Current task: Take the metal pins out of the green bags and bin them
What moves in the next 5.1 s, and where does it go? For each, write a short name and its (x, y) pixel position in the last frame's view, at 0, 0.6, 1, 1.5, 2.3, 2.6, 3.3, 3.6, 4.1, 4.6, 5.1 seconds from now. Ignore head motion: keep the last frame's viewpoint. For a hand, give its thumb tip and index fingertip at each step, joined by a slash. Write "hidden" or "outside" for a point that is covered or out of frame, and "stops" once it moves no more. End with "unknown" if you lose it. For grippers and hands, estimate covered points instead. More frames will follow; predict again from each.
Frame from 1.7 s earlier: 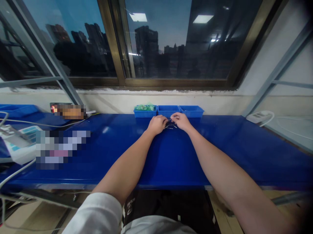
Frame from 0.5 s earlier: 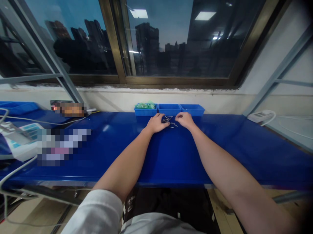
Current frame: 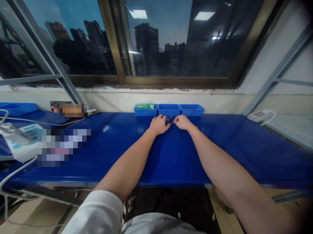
thin metal pin: hidden (173, 118) (171, 118) (170, 117) (185, 109) hidden hidden hidden hidden hidden hidden
thin metal pin: hidden hidden hidden hidden hidden hidden hidden (169, 121) (169, 118) (169, 117) (177, 111)
left hand: (170, 125)/(167, 118) (171, 123)/(168, 118) (170, 119)/(170, 120) (166, 118)/(166, 121) (162, 117)/(161, 114) (165, 120)/(161, 115) (170, 125)/(166, 119) (170, 125)/(166, 119) (167, 119)/(168, 121) (167, 118)/(167, 120) (166, 118)/(162, 115)
right hand: (175, 122)/(174, 124) (174, 116)/(172, 115) (171, 115)/(173, 115) (171, 117)/(171, 116) (185, 112)/(185, 106) (185, 113)/(189, 104) (170, 123)/(169, 123) (171, 121)/(170, 122) (170, 116)/(171, 121) (172, 116)/(170, 116) (178, 112)/(178, 110)

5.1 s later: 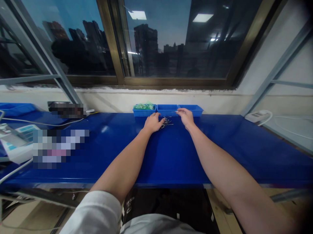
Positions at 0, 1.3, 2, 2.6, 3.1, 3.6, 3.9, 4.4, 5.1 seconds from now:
thin metal pin: hidden hidden (169, 122) (169, 119) (170, 117) (180, 112) hidden hidden hidden
left hand: (165, 119)/(161, 115) (169, 125)/(166, 122) (169, 126)/(167, 121) (168, 121)/(168, 122) (167, 120)/(165, 118) (159, 117)/(158, 115) (160, 118)/(159, 116) (170, 128)/(164, 119) (169, 127)/(164, 120)
right hand: (177, 112)/(177, 110) (168, 124)/(166, 122) (169, 123)/(168, 121) (170, 117)/(169, 117) (171, 116)/(170, 115) (182, 112)/(181, 110) (183, 113)/(186, 105) (172, 121)/(171, 121) (171, 122)/(171, 123)

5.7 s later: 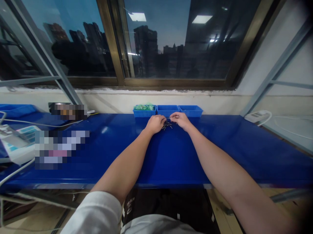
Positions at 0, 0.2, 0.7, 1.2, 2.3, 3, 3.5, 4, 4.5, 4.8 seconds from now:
thin metal pin: (169, 119) (170, 118) (185, 112) hidden hidden hidden hidden hidden hidden hidden
thin metal pin: hidden hidden hidden hidden (170, 123) (168, 121) (173, 114) hidden hidden hidden
left hand: (166, 119)/(166, 121) (166, 120)/(166, 119) (163, 120)/(163, 117) (165, 122)/(163, 117) (169, 128)/(164, 121) (166, 121)/(167, 121) (165, 120)/(164, 116) (165, 122)/(165, 118) (170, 130)/(166, 122) (170, 129)/(166, 122)
right hand: (170, 119)/(170, 118) (173, 116)/(172, 116) (186, 113)/(187, 110) (180, 117)/(179, 109) (171, 125)/(171, 125) (169, 120)/(169, 121) (175, 116)/(173, 113) (173, 118)/(173, 109) (172, 122)/(169, 119) (171, 124)/(169, 123)

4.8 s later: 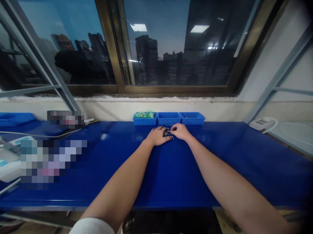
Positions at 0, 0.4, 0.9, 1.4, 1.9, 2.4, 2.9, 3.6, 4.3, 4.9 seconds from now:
left hand: (172, 138)/(168, 129) (171, 138)/(168, 129) (168, 130)/(169, 129) (167, 126)/(169, 126) (166, 127)/(165, 123) (173, 137)/(166, 127) (173, 137)/(167, 128) (167, 127)/(168, 127) (166, 127)/(164, 121) (170, 132)/(165, 129)
right hand: (172, 131)/(170, 131) (172, 130)/(171, 132) (170, 126)/(169, 130) (168, 124)/(168, 126) (173, 128)/(172, 116) (169, 130)/(168, 125) (169, 132)/(168, 132) (172, 123)/(172, 130) (174, 122)/(173, 121) (185, 121)/(187, 115)

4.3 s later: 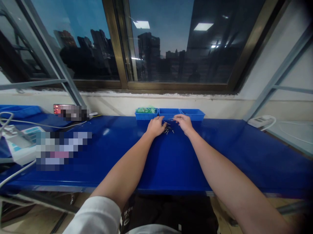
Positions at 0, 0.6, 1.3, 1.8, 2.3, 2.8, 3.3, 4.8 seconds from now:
thin metal pin: hidden hidden hidden (170, 123) (169, 122) (174, 118) hidden hidden
left hand: (166, 123)/(164, 117) (170, 127)/(166, 125) (173, 133)/(167, 123) (174, 132)/(168, 123) (168, 123)/(167, 125) (167, 121)/(165, 117) (166, 124)/(164, 120) (169, 124)/(169, 123)
right hand: (175, 118)/(173, 117) (186, 118)/(187, 111) (171, 124)/(169, 122) (172, 123)/(170, 125) (171, 122)/(170, 122) (176, 118)/(174, 117) (181, 117)/(186, 110) (170, 120)/(169, 124)

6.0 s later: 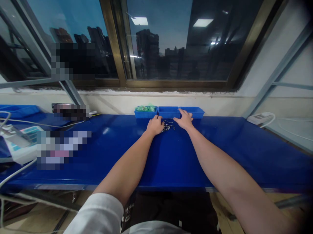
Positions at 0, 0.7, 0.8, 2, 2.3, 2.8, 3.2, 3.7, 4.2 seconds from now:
left hand: (163, 122)/(163, 118) (173, 132)/(168, 121) (173, 132)/(167, 121) (169, 122)/(169, 121) (166, 119)/(166, 122) (166, 118)/(166, 119) (166, 121)/(166, 121) (167, 122)/(166, 121) (170, 125)/(167, 121)
right hand: (174, 118)/(178, 109) (170, 124)/(170, 121) (170, 123)/(169, 122) (170, 119)/(170, 121) (170, 118)/(170, 120) (173, 115)/(172, 114) (172, 120)/(176, 109) (171, 120)/(177, 109) (170, 122)/(170, 118)

